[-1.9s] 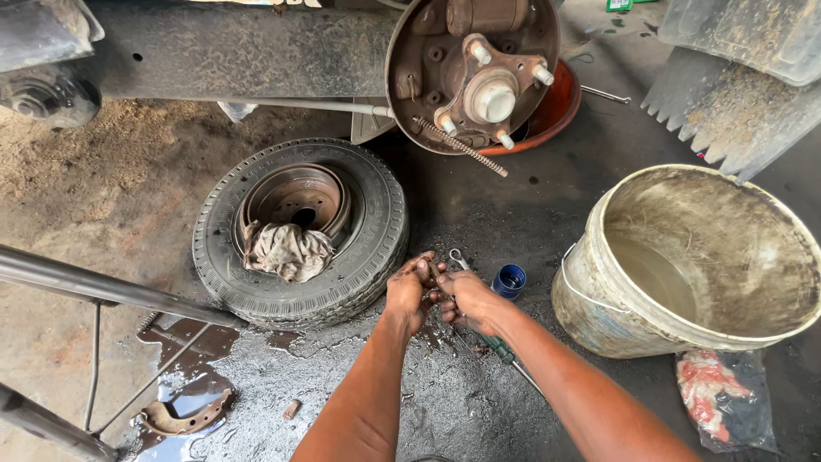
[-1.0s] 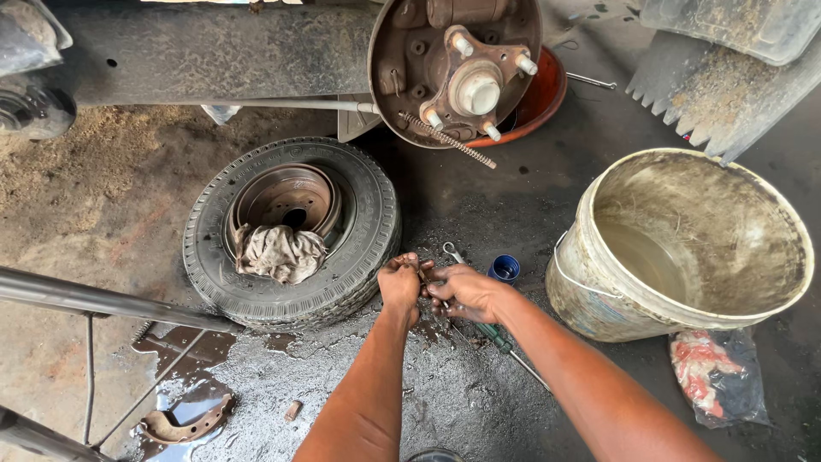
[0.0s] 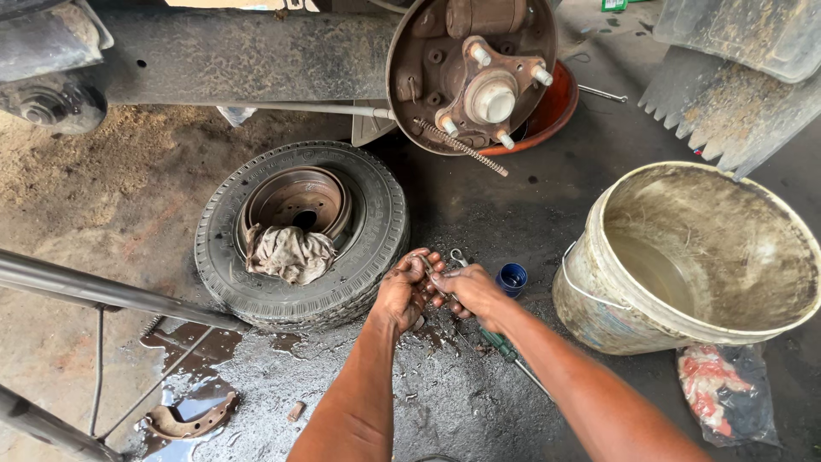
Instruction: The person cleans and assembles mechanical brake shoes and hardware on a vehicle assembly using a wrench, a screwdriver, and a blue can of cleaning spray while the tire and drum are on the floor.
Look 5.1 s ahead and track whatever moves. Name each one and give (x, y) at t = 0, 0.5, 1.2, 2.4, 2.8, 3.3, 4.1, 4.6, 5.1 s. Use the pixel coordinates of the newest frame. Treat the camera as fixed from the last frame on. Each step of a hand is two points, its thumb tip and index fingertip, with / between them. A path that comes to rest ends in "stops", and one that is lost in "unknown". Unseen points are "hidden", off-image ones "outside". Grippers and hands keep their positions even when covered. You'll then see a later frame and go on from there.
blue plastic cup-like can: (511, 280) (511, 280) (511, 280) (516, 292) (508, 276) (528, 272) (639, 238) hidden hidden
metal brake adjuster strut: (432, 277) (436, 275) (439, 272) (433, 290) hidden hidden (446, 293) (438, 304) (443, 293)
left hand: (417, 258)/(426, 252) (426, 260)/(429, 253) (426, 259)/(432, 251) (427, 247)/(440, 267) (435, 222)/(448, 246) (449, 247)/(454, 268) (446, 238)/(458, 267) (446, 263)/(462, 285) (436, 263)/(460, 285)
right hand: (437, 280)/(433, 293) (449, 268)/(447, 286) (455, 272)/(453, 286) (504, 266)/(482, 263) (467, 258)/(454, 252) (484, 259)/(471, 256) (594, 209)/(595, 189) (606, 281)/(612, 283) (596, 268)/(598, 271)

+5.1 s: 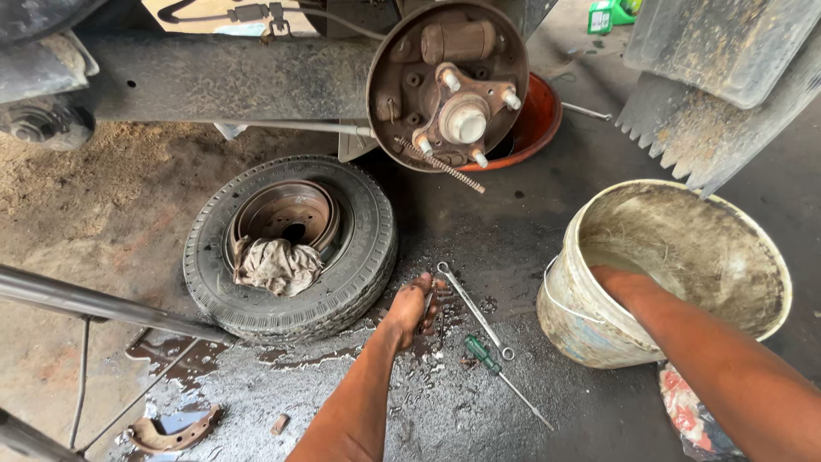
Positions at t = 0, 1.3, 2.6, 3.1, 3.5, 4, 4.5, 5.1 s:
blue plastic cup-like can: hidden hidden (612, 221) (506, 316) (479, 297) (491, 296) (503, 286) (503, 286)
metal brake adjuster strut: (427, 303) (419, 324) (429, 320) (427, 308) (426, 298) (424, 286) (431, 292) (438, 296)
left hand: (421, 274)/(444, 296) (424, 286)/(430, 295) (430, 266)/(433, 281) (434, 258)/(440, 264) (429, 246)/(438, 270) (422, 263)/(433, 280) (426, 265)/(439, 274) (441, 265)/(452, 277)
right hand: (578, 281)/(580, 284) (580, 275)/(578, 275) (630, 219)/(636, 202) (469, 286)/(467, 278) (479, 286)/(488, 277) (510, 308)/(512, 308) (442, 271)/(441, 266) (453, 265)/(448, 266)

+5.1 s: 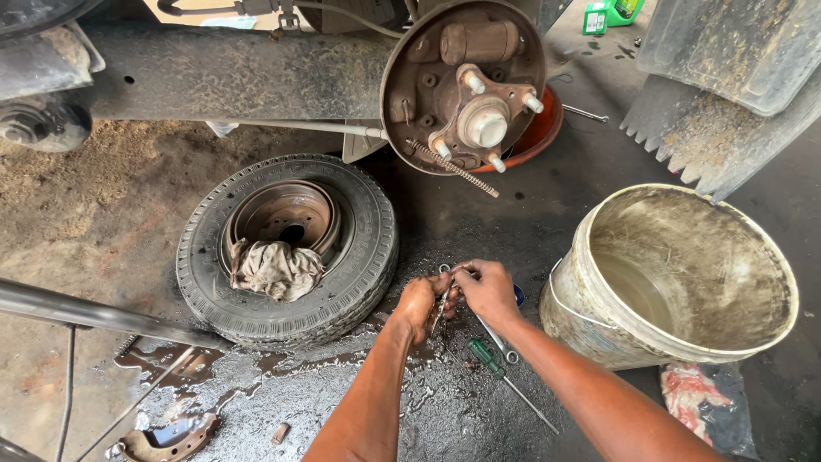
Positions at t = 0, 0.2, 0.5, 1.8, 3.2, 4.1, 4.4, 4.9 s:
blue plastic cup-like can: (517, 295) (517, 295) (517, 295) (517, 295) (517, 295) (500, 303) (498, 332) (507, 322)
metal brake adjuster strut: (443, 303) (442, 297) (447, 299) (425, 299) (430, 294) (426, 287) (432, 275) (446, 270)
left hand: (445, 271)/(456, 284) (441, 266)/(451, 278) (445, 271)/(454, 279) (413, 270)/(428, 279) (426, 282)/(422, 279) (436, 294)/(422, 283) (424, 276)/(438, 285) (447, 278)/(456, 292)
right hand: (458, 272)/(452, 272) (460, 270)/(449, 272) (455, 274)/(448, 270) (428, 296)/(425, 274) (437, 296)/(430, 291) (510, 313)/(508, 312) (471, 317)/(481, 302) (471, 312)/(478, 296)

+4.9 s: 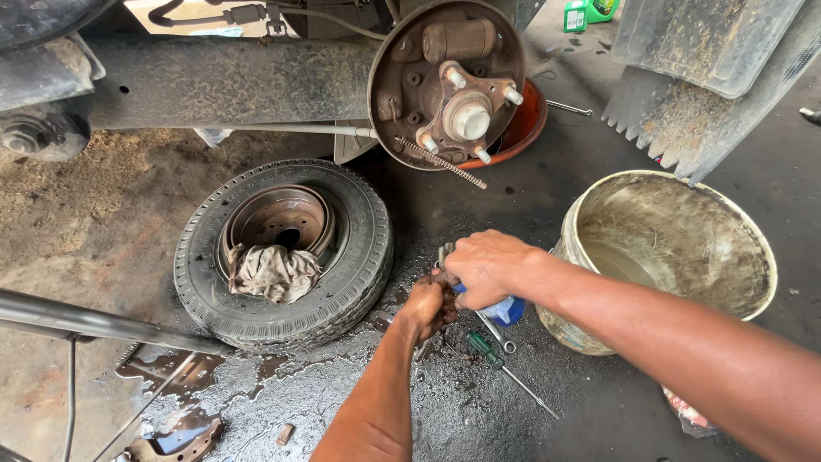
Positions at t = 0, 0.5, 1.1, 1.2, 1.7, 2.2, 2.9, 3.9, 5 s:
blue plastic cup-like can: (500, 307) (508, 305) (450, 292) (464, 300) (481, 285) (504, 293) (499, 292) (509, 292) (507, 286)
metal brake adjuster strut: (443, 267) (437, 278) (420, 280) (423, 281) (446, 263) (429, 292) (439, 302) (439, 283) (438, 283)
left hand: (444, 274)/(453, 287) (433, 274)/(444, 272) (405, 259)/(416, 261) (411, 257)/(422, 259) (398, 223)/(460, 237) (414, 244)/(426, 265) (442, 269)/(448, 268) (433, 268)/(450, 270) (431, 263)/(449, 279)
right hand: (468, 301)/(473, 286) (469, 302)/(472, 289) (450, 320)/(463, 296) (439, 322)/(454, 291) (443, 294)/(461, 263) (451, 300)/(462, 266) (459, 303)/(475, 279) (472, 304)/(465, 282) (471, 297)/(464, 276)

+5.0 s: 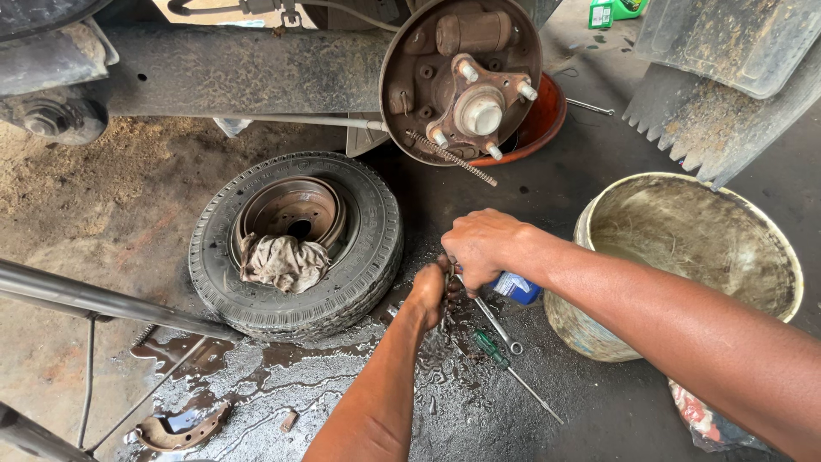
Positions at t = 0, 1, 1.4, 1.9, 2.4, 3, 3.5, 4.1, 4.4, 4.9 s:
blue plastic cup-like can: (516, 286) (535, 297) (547, 299) (540, 303) (535, 304) (485, 282) (600, 228) hidden hidden hidden
metal brake adjuster strut: (445, 280) (447, 263) (437, 268) (441, 260) (415, 264) (333, 276) stops
left hand: (440, 259)/(457, 276) (451, 272)/(437, 267) (445, 256)/(450, 261) (440, 273)/(438, 267) (406, 268)/(399, 278) (324, 289)/(304, 306) (424, 255)/(405, 276) (434, 308)/(425, 308) (431, 321)/(425, 318) (439, 322)/(425, 318)
right hand: (478, 296)/(472, 274) (496, 300)/(499, 273) (502, 304)/(501, 270) (492, 306)/(493, 269) (493, 308)/(493, 272) (485, 288)/(496, 268) (601, 186)/(631, 195) (578, 283)/(582, 285) (571, 259)/(575, 263) (579, 288)/(583, 289)

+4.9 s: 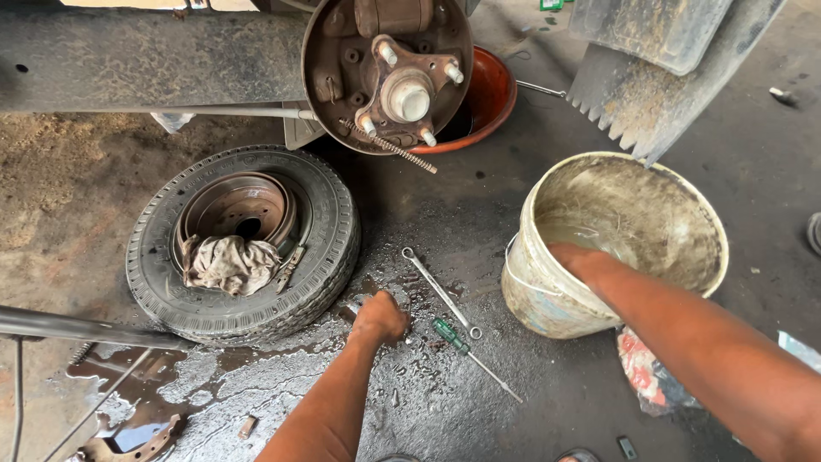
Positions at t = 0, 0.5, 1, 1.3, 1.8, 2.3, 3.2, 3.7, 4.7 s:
blue plastic cup-like can: hidden hidden hidden hidden (578, 229) (506, 266) (472, 283) (464, 289) (457, 300)
bunch of small brake springs and clips: (409, 336) (422, 325) (409, 326) (400, 310) (382, 315) (375, 316) (394, 281) (369, 276) (319, 266)
left hand: (402, 313)/(390, 311) (420, 318)/(395, 309) (404, 309)/(401, 315) (397, 299)/(402, 300) (380, 271)/(388, 282) (385, 281)/(385, 280) (408, 245)/(414, 262) (422, 246)/(409, 251) (332, 277)/(335, 261)
right hand: (537, 270)/(542, 270) (529, 251)/(532, 252) (529, 250)/(532, 249) (534, 254)/(537, 251) (580, 218)/(569, 201) (453, 232)/(458, 216) (419, 265)/(432, 257) (411, 280)/(417, 267) (415, 296)/(429, 280)

